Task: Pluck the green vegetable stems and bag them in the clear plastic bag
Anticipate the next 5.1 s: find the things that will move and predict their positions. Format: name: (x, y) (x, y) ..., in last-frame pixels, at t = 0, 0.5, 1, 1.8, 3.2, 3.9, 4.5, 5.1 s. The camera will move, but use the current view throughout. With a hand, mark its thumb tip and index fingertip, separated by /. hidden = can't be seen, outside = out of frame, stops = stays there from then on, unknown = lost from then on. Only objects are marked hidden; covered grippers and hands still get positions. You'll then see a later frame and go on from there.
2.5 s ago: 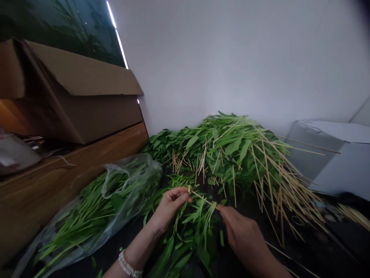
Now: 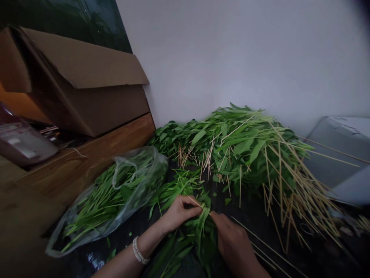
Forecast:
bamboo skewer with leafy greens: (207, 212) (242, 198) (251, 197) (239, 202) (224, 198) (223, 199) (221, 199) (240, 181)
leafy green stem: hidden hidden hidden (190, 173) (198, 189) (199, 190) (206, 199) hidden
left hand: (204, 211)/(203, 212) (188, 188)/(198, 202) (196, 220)/(192, 218) (195, 166)/(194, 169) (208, 184)/(205, 181) (207, 184)/(205, 184) (215, 194)/(213, 194) (191, 169)/(202, 173)
right hand: (224, 227)/(209, 216) (247, 210)/(240, 204) (255, 207)/(247, 202) (249, 213)/(238, 208) (242, 216)/(227, 199) (239, 217)/(225, 201) (236, 215)/(223, 200) (253, 202)/(247, 192)

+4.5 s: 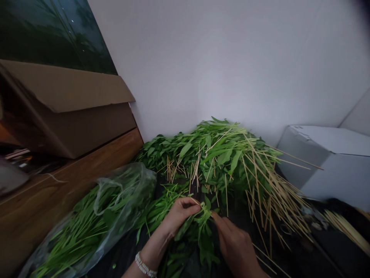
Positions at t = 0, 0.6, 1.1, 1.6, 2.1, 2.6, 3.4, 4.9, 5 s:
bamboo skewer with leafy greens: (208, 212) (225, 192) (226, 189) (224, 191) (224, 191) (236, 187) (236, 198) (221, 120) (225, 121)
left hand: (202, 208)/(200, 208) (179, 184)/(190, 187) (191, 195)/(187, 189) (184, 190)/(184, 187) (191, 195)/(195, 198) (190, 201)/(198, 192) (227, 250)/(238, 244) (210, 139)/(214, 140) (214, 139)/(218, 139)
right hand: (223, 227)/(211, 213) (237, 212)/(231, 202) (238, 210)/(233, 201) (236, 214)/(230, 203) (237, 213)/(231, 203) (244, 209)/(239, 199) (237, 216)/(229, 216) (211, 234)/(207, 219) (211, 233)/(208, 219)

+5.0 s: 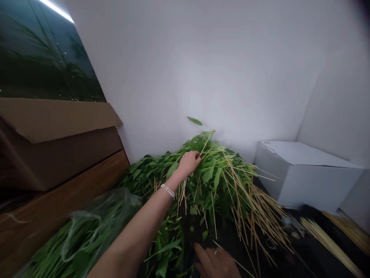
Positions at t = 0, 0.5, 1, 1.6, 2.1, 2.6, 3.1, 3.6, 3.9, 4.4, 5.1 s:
bamboo skewer with leafy greens: (206, 142) (210, 149) (207, 152) stops
bamboo skewer: hidden hidden (230, 257) (223, 251) (207, 244) (203, 235) (203, 234) (203, 234) (201, 235) (202, 238) (200, 239)
thin green stem: hidden hidden hidden hidden (177, 219) (185, 219) (190, 223) (191, 225) (191, 225) (190, 228) (196, 239)
left hand: (198, 158)/(201, 159) (201, 161)/(204, 158) (181, 210)/(184, 208) (167, 215)/(171, 214) (178, 222)/(180, 220) (184, 219)/(186, 215) (189, 224)/(191, 221) (191, 227)/(193, 224) (192, 229)/(193, 225) (191, 229)/(190, 227) (200, 243)/(200, 239)
right hand: (197, 261)/(195, 246) (203, 256)/(199, 245) (226, 236)/(223, 241) (237, 250)/(228, 253) (219, 248)/(211, 250) (216, 247)/(205, 234) (216, 246)/(205, 233) (216, 247)/(205, 234) (214, 249)/(203, 234) (214, 251)/(204, 239) (211, 253)/(201, 240)

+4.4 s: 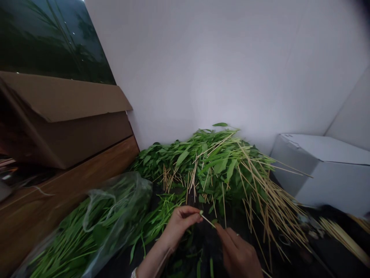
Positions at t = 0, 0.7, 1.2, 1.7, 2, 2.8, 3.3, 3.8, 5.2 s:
thin green stem: (201, 215) (208, 226) (219, 228) (215, 230) (210, 231) (210, 232) (210, 230) hidden hidden
leafy green stem: hidden hidden (165, 203) (165, 201) (177, 216) (177, 221) (179, 219) (185, 225) hidden
left hand: (203, 216)/(201, 214) (213, 230)/(211, 226) (166, 196)/(165, 200) (170, 193)/(170, 194) (190, 204)/(191, 203) (200, 213)/(199, 210) (199, 214)/(200, 209) (210, 230)/(211, 228) (178, 198)/(179, 194)

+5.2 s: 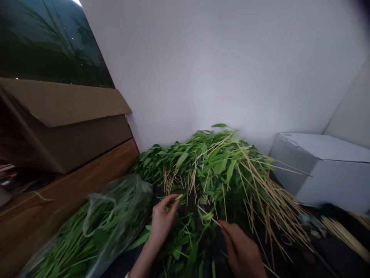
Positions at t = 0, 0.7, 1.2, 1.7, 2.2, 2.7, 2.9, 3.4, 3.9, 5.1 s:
bamboo skewer: (216, 222) (211, 225) (211, 225) (211, 226) (211, 229) (218, 222) (217, 222) (216, 221) (212, 224) (211, 225)
leafy green stem: (171, 207) (181, 215) (182, 214) (182, 217) (187, 223) hidden hidden hidden hidden hidden
leafy green stem: hidden hidden hidden hidden hidden hidden hidden (161, 200) (177, 210) (180, 216)
left hand: (178, 201)/(179, 196) (194, 212)/(194, 205) (193, 211)/(193, 206) (193, 210)/(193, 211) (200, 218)/(199, 221) (163, 196)/(166, 194) (161, 199)/(163, 195) (161, 195)/(163, 195) (185, 206)/(187, 203) (192, 210)/(193, 211)
right hand: (226, 235)/(218, 224) (227, 238)/(213, 226) (227, 238)/(213, 226) (226, 239)/(212, 227) (224, 241)/(210, 229) (230, 234)/(221, 227) (228, 235)/(219, 228) (227, 236)/(218, 227) (226, 238)/(214, 228) (225, 240)/(211, 229)

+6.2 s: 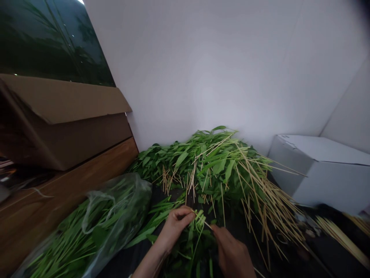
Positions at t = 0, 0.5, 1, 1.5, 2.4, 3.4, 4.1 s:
bamboo skewer: (208, 225) (219, 220) (216, 221) (210, 222) (209, 225) (208, 226) (215, 197)
leafy green stem: hidden hidden (164, 200) (175, 206) (179, 215) (181, 218) hidden
left hand: (196, 215)/(196, 218) (167, 201)/(171, 196) (166, 197)/(167, 194) (185, 204)/(183, 197) (191, 211)/(192, 206) (195, 214)/(196, 213) (197, 224)/(197, 220)
right hand: (224, 238)/(210, 228) (228, 233)/(220, 227) (228, 232)/(218, 228) (221, 236)/(212, 228) (221, 239)/(210, 227) (220, 239)/(207, 228) (230, 225)/(225, 220)

